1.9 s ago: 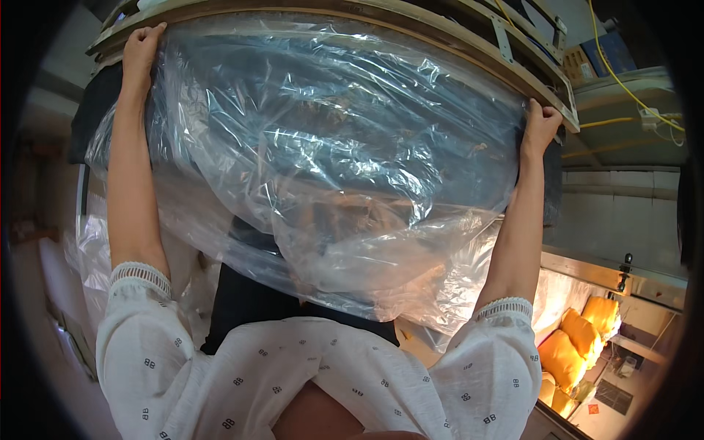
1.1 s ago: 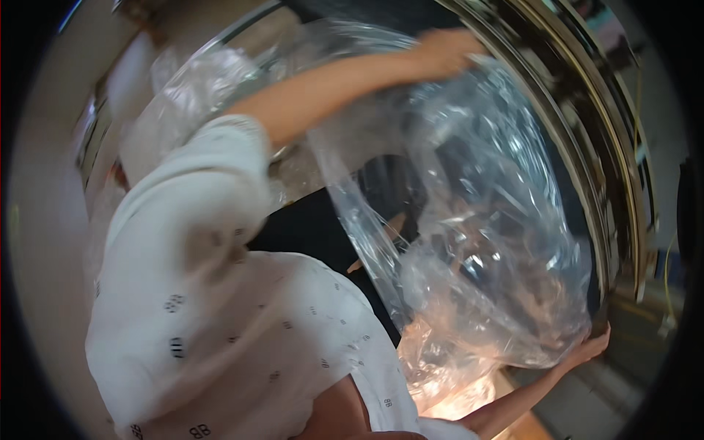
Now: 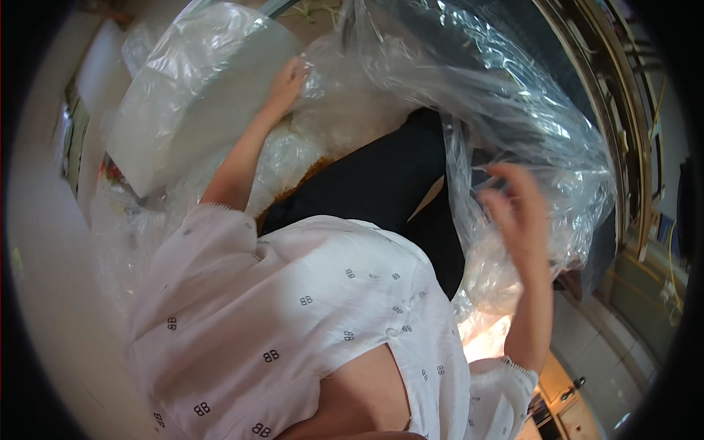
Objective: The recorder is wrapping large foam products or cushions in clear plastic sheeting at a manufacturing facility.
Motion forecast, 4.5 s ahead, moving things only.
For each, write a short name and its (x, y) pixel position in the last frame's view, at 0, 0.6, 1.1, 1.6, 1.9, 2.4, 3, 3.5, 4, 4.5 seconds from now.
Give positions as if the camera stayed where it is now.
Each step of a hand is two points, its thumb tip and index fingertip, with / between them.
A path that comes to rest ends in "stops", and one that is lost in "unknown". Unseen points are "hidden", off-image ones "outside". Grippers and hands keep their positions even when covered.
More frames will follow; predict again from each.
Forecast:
clear plastic sheeting: (506, 137) (561, 211) (576, 239) (561, 253) (528, 247) (548, 214) (492, 257) (530, 208) (520, 176) (477, 98)
left hand: (305, 75)/(305, 64) (448, 271)/(497, 286) (481, 295)/(521, 283) (541, 233)/(556, 236) (619, 236)/(642, 157) unknown

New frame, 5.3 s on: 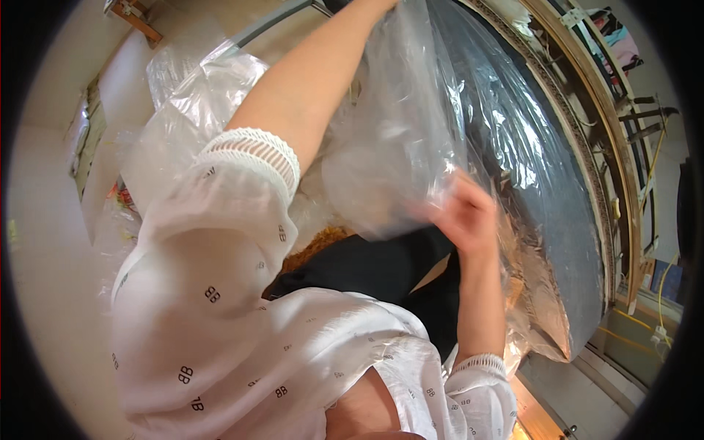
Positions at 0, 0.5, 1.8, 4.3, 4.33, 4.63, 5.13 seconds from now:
clear plastic sheeting: (462, 154) (483, 198) (510, 265) (498, 190) (498, 193) (507, 195) (530, 207)
right hand: (452, 197)/(448, 170) (433, 263)/(437, 248) (571, 358)/(587, 355) (613, 300)/(611, 306) (614, 300)/(611, 307) (612, 308)/(608, 317) (605, 308)/(604, 312)

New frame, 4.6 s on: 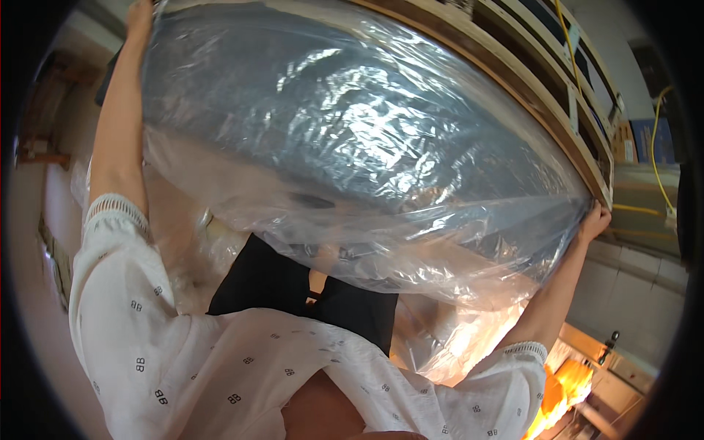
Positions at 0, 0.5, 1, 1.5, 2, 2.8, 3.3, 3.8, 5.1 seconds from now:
clear plastic sheeting: (357, 154) (380, 158) (438, 253) (430, 318) (425, 345) (396, 314) (434, 217) (385, 197) (324, 321)
left hand: outside/(150, 1) outside (437, 21)/outside (519, 324)/(521, 299) (517, 333)/(523, 319) (78, 69)/(80, 61) (110, 66)/(112, 65) (176, 19)/(176, 16) (160, 9)/(160, 8)
right hand: (597, 200)/(597, 211) (585, 211)/(585, 214) (578, 291)/(580, 293) (544, 311)/(548, 310) (555, 336)/(564, 335) (540, 346)/(537, 346) (573, 257)/(578, 248) (589, 247)/(586, 246) (535, 424)/(539, 416)

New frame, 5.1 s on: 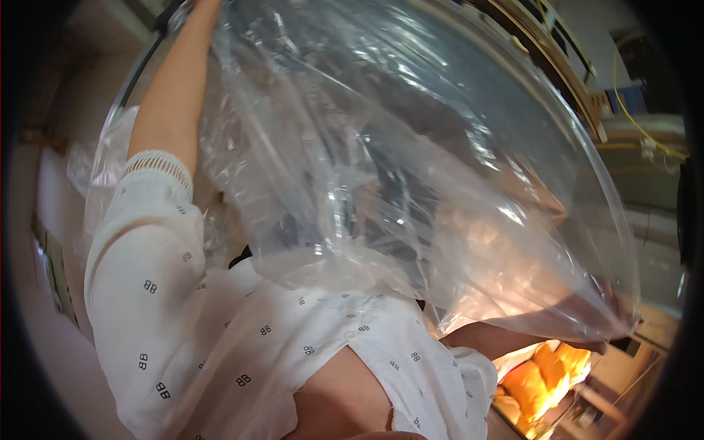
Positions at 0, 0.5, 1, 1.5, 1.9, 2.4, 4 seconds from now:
clear plastic sheeting: (396, 176) (437, 164) (415, 149) (419, 148) (417, 151) (405, 127) (435, 123)
left hand: outside outside outside outside (119, 19)/(117, 18) outside unknown
right hand: (579, 305)/(580, 293) (618, 314)/(621, 312) (545, 197)/(555, 192) (558, 180)/(557, 181) (554, 170)/(555, 170) (571, 148)/(571, 146) (568, 156)/(563, 163)

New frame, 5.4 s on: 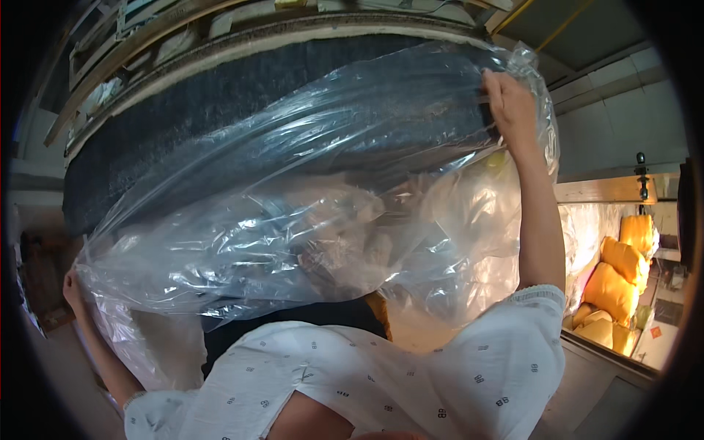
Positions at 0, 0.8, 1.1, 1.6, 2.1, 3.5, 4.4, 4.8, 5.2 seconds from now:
clear plastic sheeting: (319, 192) (231, 208) (272, 192) (223, 213) (227, 179) (228, 219) (233, 160) (234, 149) (224, 144)
left hand: (71, 268)/(74, 266) (79, 164)/(80, 165) (80, 152)/(82, 153) (80, 160)/(80, 161) (81, 162)/(81, 160) (62, 276)/(61, 271) (88, 120)/(88, 124) (81, 132)/(83, 135) (67, 146)/(69, 144)
right hand: (481, 76)/(483, 73) (440, 21)/(445, 4) (246, 303)/(239, 282) (263, 302)/(264, 292) (391, 166)/(372, 136) (370, 48)/(381, 43) (417, 14)/(427, 19) (436, 13)/(452, 22) (440, 14)/(439, 20)

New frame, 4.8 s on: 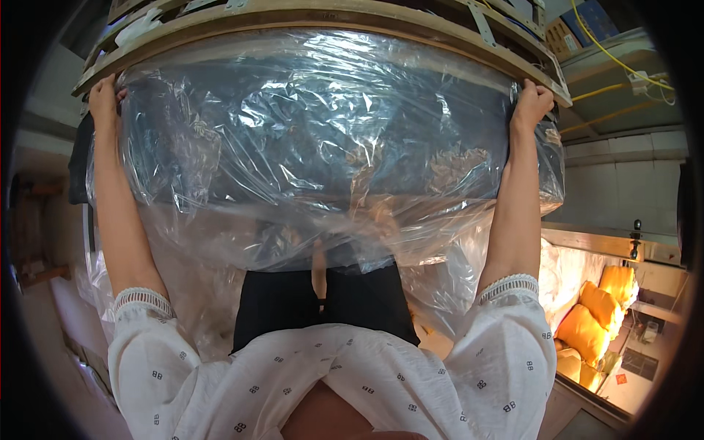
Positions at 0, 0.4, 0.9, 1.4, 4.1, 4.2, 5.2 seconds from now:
clear plastic sheeting: (319, 148) (326, 145) (327, 192) (403, 227) (334, 161) (341, 156) (239, 159)
left hand: (110, 74)/(111, 79) (91, 88)/(94, 85) (36, 248)/(37, 235) (425, 128)/(437, 108) (70, 123)/(73, 124) (64, 126)/(65, 127) (67, 129)/(69, 129)
right hand: (525, 77)/(532, 88) (538, 88)/(531, 89) (470, 135)/(464, 127) (479, 165)/(480, 143) (439, 191)/(423, 176) (288, 321)/(269, 285) (221, 252)/(225, 249)

